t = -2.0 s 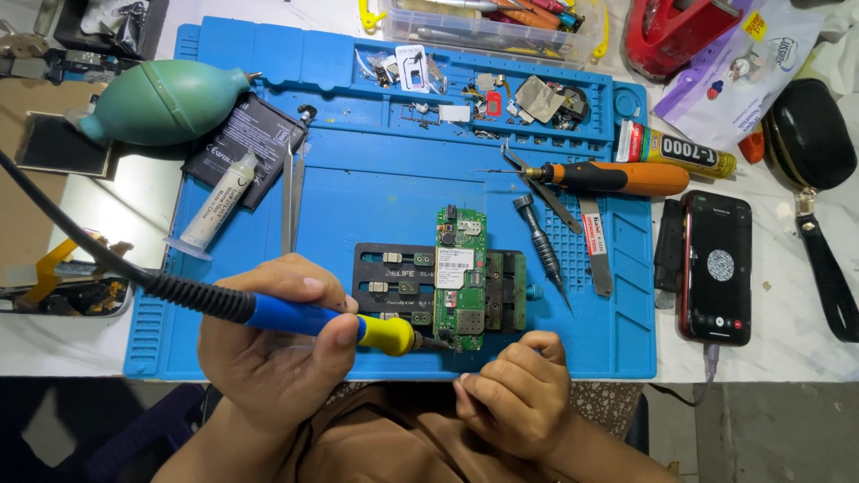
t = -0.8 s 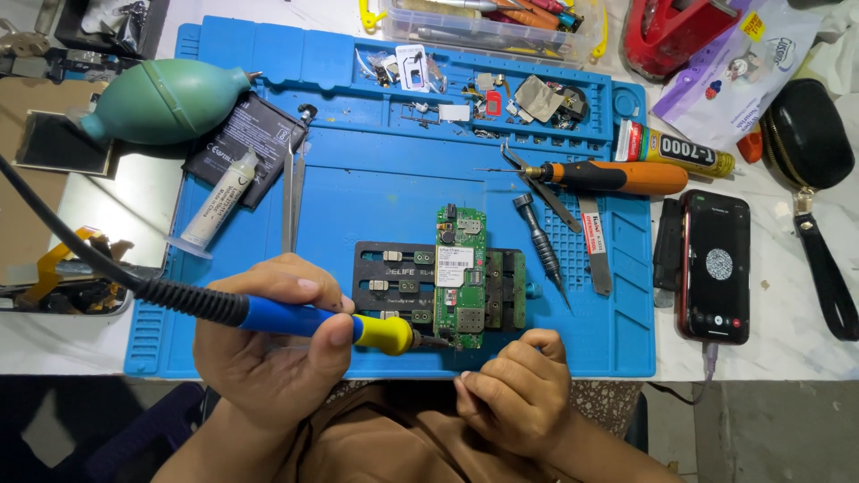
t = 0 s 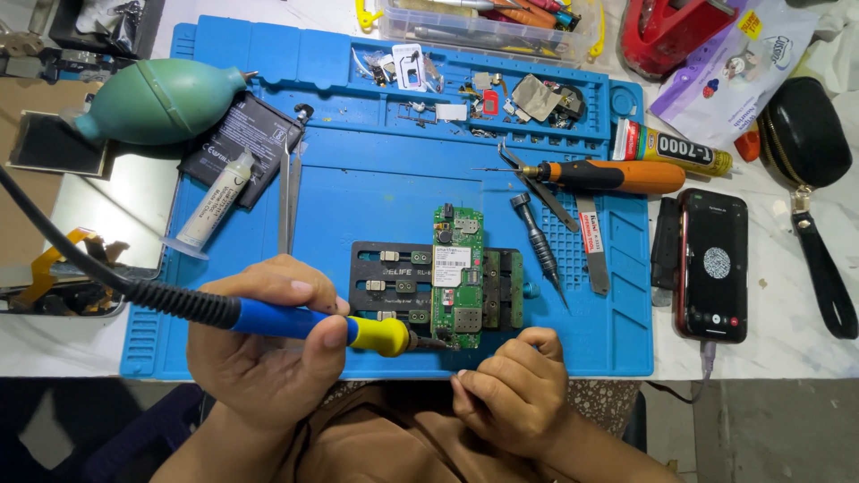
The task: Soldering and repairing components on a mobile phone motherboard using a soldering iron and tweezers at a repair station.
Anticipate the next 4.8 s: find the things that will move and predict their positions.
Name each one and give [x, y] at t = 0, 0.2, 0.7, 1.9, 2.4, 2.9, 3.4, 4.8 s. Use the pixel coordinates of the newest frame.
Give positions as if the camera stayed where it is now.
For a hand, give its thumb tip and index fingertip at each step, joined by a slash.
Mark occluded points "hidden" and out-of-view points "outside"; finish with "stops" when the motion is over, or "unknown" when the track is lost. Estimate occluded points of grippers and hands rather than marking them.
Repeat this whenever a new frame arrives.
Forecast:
right hand: [456, 375]/[463, 382] [458, 370]/[465, 382] [458, 372]/[463, 382] [455, 387]/[470, 397] [458, 386]/[471, 398] [459, 385]/[473, 398] [457, 387]/[472, 398] [456, 379]/[464, 382]

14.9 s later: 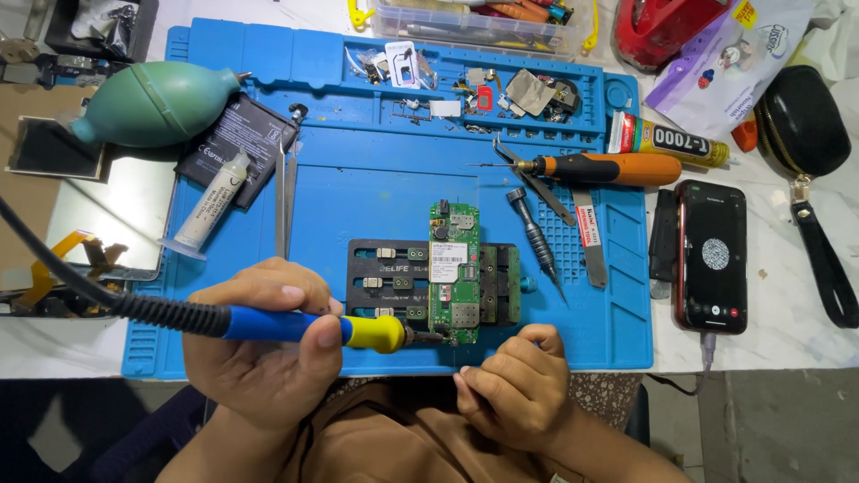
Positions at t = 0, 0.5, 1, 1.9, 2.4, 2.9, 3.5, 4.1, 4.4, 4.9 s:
left hand: [334, 317]/[287, 298] [336, 315]/[290, 297] [334, 313]/[292, 292] [335, 315]/[293, 293] [344, 316]/[302, 288] [341, 313]/[299, 292] [338, 313]/[292, 295] stops

